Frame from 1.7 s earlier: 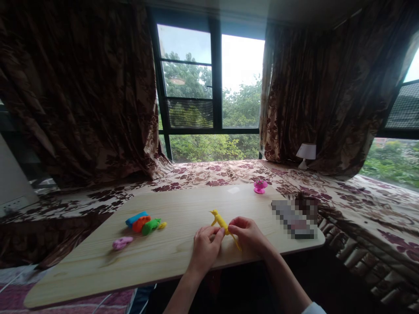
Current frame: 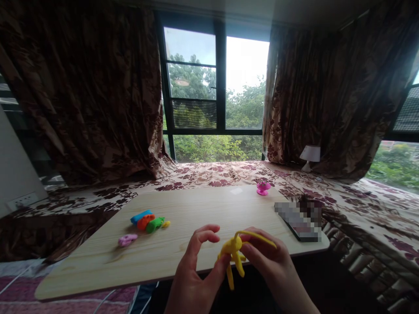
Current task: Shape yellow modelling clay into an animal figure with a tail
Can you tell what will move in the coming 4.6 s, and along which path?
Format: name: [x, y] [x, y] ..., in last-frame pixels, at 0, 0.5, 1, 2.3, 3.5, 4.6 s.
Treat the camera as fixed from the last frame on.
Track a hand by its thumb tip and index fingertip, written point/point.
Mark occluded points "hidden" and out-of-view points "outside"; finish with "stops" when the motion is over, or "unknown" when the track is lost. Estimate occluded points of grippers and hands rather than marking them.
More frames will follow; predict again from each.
yellow clay animal figure: [231, 248] [220, 253] [221, 256] [221, 252] [225, 212] [225, 215]
left hand: [227, 256]/[218, 243] [226, 255]/[222, 244] [227, 259]/[225, 247] [223, 257]/[225, 246] [224, 211]/[225, 210] [223, 215]/[227, 215]
right hand: [245, 247]/[242, 242] [256, 255]/[248, 243] [252, 261]/[239, 240] [247, 266]/[232, 244] [263, 239]/[257, 233] [298, 216]/[294, 207]

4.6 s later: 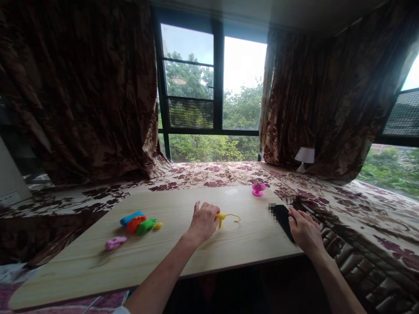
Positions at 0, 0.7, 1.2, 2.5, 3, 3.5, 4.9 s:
yellow clay animal figure: [219, 217] [223, 225] [225, 225] [227, 211] [228, 213] [226, 211] [222, 216]
left hand: [217, 216]/[221, 217] [219, 227]/[225, 226] [222, 227]/[227, 225] [224, 212]/[228, 211] [225, 214]/[229, 213] [222, 212]/[227, 212] [214, 218]/[219, 213]
right hand: [292, 218]/[288, 209] [255, 226]/[251, 217] [246, 226]/[245, 230] [258, 222]/[255, 218] [256, 224]/[252, 222] [255, 225]/[252, 223] [243, 215]/[243, 212]

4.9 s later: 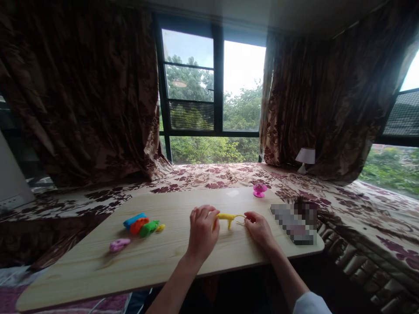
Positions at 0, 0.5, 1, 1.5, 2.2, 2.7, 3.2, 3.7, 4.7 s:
yellow clay animal figure: [224, 217] [231, 218] [230, 251] [234, 252] [225, 249] [222, 242] [220, 238] [221, 207] [225, 211]
left hand: [216, 220]/[221, 214] [231, 219]/[236, 216] [231, 247]/[235, 237] [234, 251]/[238, 241] [228, 244]/[232, 236] [226, 238]/[230, 232] [220, 236]/[224, 228] [223, 210]/[228, 206] [220, 208]/[224, 203]
right hand: [245, 217]/[245, 213] [248, 221]/[247, 216] [261, 235]/[249, 222] [255, 230]/[246, 222] [266, 226]/[254, 217] [253, 234]/[244, 227] [260, 233]/[253, 226] [269, 230]/[268, 216] [263, 232]/[258, 225]

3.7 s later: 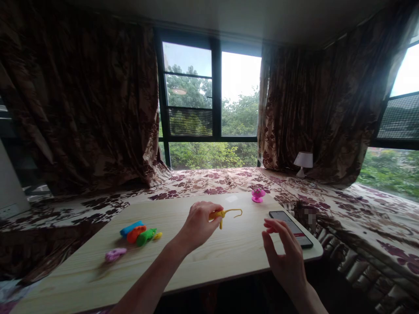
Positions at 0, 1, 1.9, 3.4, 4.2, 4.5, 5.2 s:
yellow clay animal figure: [218, 214] [223, 218] [218, 220] [212, 224] [215, 220] stops
small yellow clay piece: [158, 235] [158, 235] [158, 235] [158, 235] [158, 235] [158, 235] [202, 251]
left hand: [220, 217]/[225, 212] [218, 214]/[222, 209] [194, 241]/[199, 238] [191, 238]/[195, 236] [154, 247]/[158, 245] [145, 239]/[151, 237] [196, 249]/[200, 244]
right hand: [265, 235]/[264, 222] [261, 239]/[256, 231] [257, 240]/[253, 233] [212, 223]/[210, 219] [230, 239]/[226, 235] [231, 239]/[229, 235] [201, 266]/[200, 252]

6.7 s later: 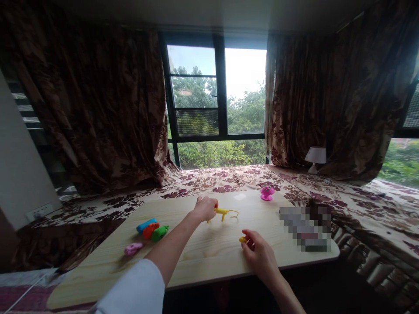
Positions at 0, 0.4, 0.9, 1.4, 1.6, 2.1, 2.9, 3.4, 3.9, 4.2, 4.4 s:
small yellow clay piece: [242, 240] [238, 246] [234, 239] [234, 242] [233, 244] hidden hidden hidden hidden hidden hidden
right hand: [246, 243]/[242, 233] [241, 242]/[237, 243] [235, 239]/[234, 247] [236, 239]/[234, 245] [235, 243]/[233, 247] [232, 258]/[228, 245] [226, 271]/[221, 251] [223, 276]/[219, 253] [224, 272]/[220, 250] [223, 258]/[222, 241] [224, 273]/[221, 249]

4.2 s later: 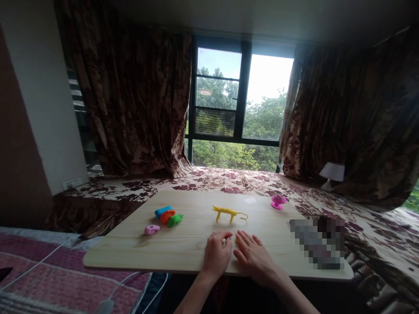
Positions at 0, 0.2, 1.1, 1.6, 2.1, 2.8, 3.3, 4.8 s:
small yellow clay piece: hidden hidden hidden hidden hidden [246, 249] [242, 245] [234, 237]
left hand: [227, 237]/[233, 235] [229, 237]/[234, 235] [229, 237]/[234, 234] [230, 236]/[233, 233] [229, 235]/[233, 230] [240, 248]/[244, 247] [235, 247]/[238, 244] [235, 240]/[237, 236]
right hand: [236, 252]/[234, 236] [236, 265]/[233, 243] [238, 264]/[234, 242] [238, 262]/[233, 241] [240, 255]/[236, 238] [258, 255]/[246, 236] [254, 249]/[249, 244] [262, 242]/[252, 232]

